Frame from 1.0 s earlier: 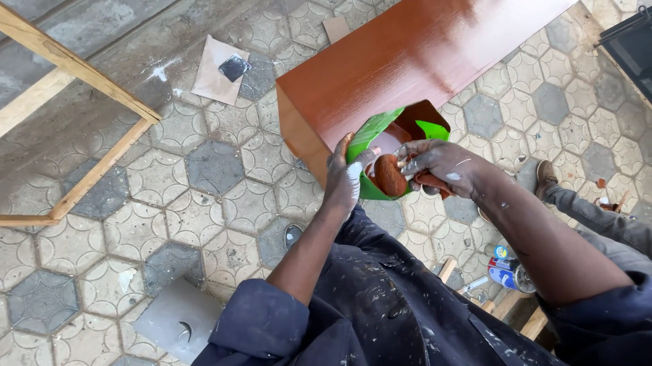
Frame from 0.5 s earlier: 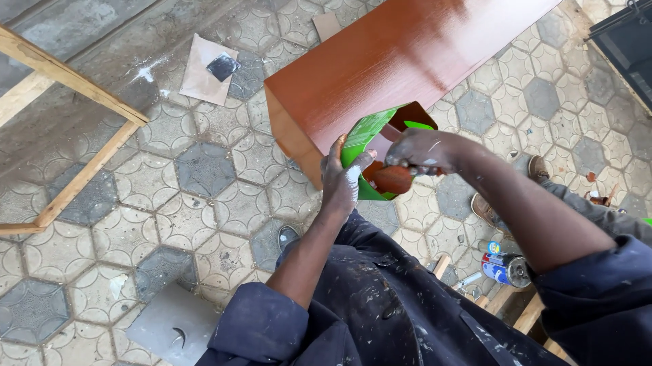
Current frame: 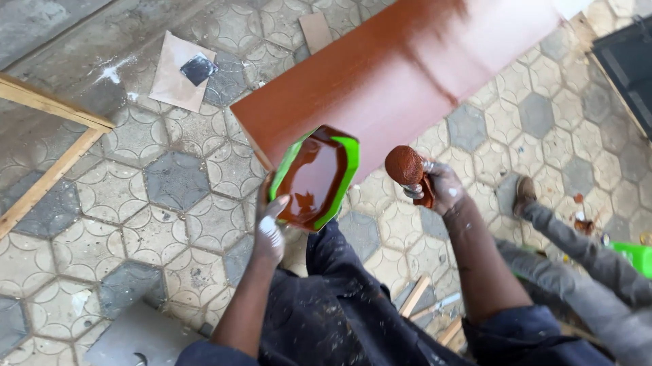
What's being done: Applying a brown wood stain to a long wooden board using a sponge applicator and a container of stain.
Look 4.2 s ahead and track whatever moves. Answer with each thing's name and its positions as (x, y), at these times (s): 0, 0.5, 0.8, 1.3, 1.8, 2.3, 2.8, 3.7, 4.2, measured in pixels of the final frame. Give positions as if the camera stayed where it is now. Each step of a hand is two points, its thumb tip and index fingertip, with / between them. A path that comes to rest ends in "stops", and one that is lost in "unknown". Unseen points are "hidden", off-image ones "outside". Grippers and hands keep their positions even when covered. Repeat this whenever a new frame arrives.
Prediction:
green plastic stain container: (313, 178) (285, 140) (286, 125) (294, 110) (291, 96) (295, 113) (298, 101) (297, 89) (282, 94)
brown-stained sponge applicator: (405, 167) (349, 144) (338, 159) (436, 87) (270, 202) (415, 109) (315, 156) (340, 141) (375, 109)
left hand: (289, 195)/(276, 171) (264, 164)/(253, 144) (258, 145)/(250, 128) (264, 124)/(264, 110) (258, 107)/(258, 96) (268, 121)/(268, 109) (261, 110)/(258, 101) (267, 99)/(260, 83) (261, 105)/(248, 91)
right hand: (418, 167)/(406, 161) (353, 145)/(357, 142) (339, 163)/(346, 165) (437, 89)/(436, 90) (277, 203)/(277, 201) (416, 106)/(423, 110) (323, 155)/(323, 156) (344, 147)/(345, 145) (371, 118)/(373, 117)

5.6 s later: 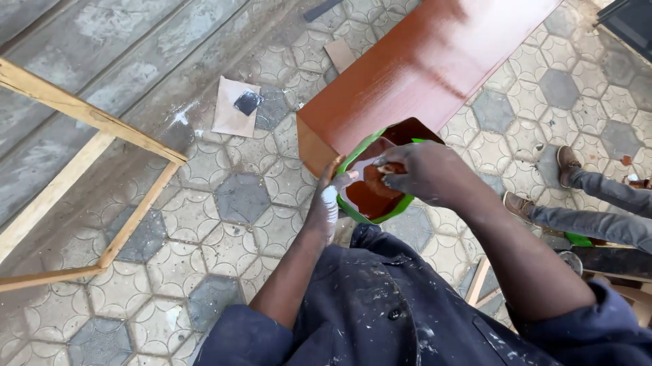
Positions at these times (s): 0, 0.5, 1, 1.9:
green plastic stain container: (385, 169) (398, 184) (394, 171) (391, 165)
brown-stained sponge applicator: (385, 175) (381, 200) (404, 196) (401, 206)
left hand: (360, 169)/(351, 151) (379, 185)/(364, 163) (379, 178)/(353, 159) (376, 174)/(346, 155)
right hand: (387, 180)/(383, 166) (385, 203)/(387, 192) (419, 186)/(406, 178) (407, 193)/(399, 193)

